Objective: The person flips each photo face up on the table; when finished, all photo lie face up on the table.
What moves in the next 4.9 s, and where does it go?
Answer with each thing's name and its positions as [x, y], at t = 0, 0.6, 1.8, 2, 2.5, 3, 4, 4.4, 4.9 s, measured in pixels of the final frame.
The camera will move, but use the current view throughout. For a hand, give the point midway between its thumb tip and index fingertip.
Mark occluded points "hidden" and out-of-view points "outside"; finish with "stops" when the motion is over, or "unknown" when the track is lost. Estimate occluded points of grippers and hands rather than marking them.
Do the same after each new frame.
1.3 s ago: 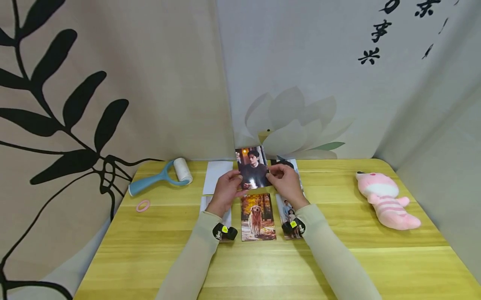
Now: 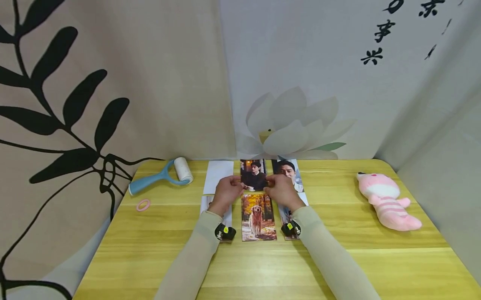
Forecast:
photo of golden retriever in autumn: [219, 177] [219, 177] [219, 177] [219, 177] [219, 176] [218, 174] [221, 171] [220, 165] [221, 163]
left hand: [238, 181] [236, 180] [201, 184] [201, 184] [204, 184] [204, 184] [208, 180] [211, 175] [214, 168]
right hand: [261, 183] [257, 183] [218, 189] [217, 189] [218, 188] [219, 185] [227, 173] [226, 170] [216, 178]

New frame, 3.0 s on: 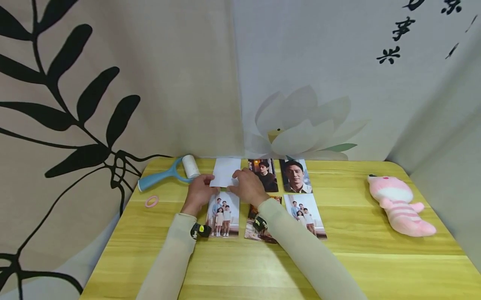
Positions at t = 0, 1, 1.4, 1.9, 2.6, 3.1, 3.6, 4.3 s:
photo of golden retriever in autumn: [225, 172] [229, 170] [228, 164] [230, 162] [228, 166] [227, 172] stops
left hand: [212, 183] [216, 178] [220, 173] [223, 167] [214, 170] [208, 173] [212, 176] [214, 185]
right hand: [226, 184] [236, 172] [234, 169] [224, 177] [229, 173] [237, 179] [239, 179] [235, 184]

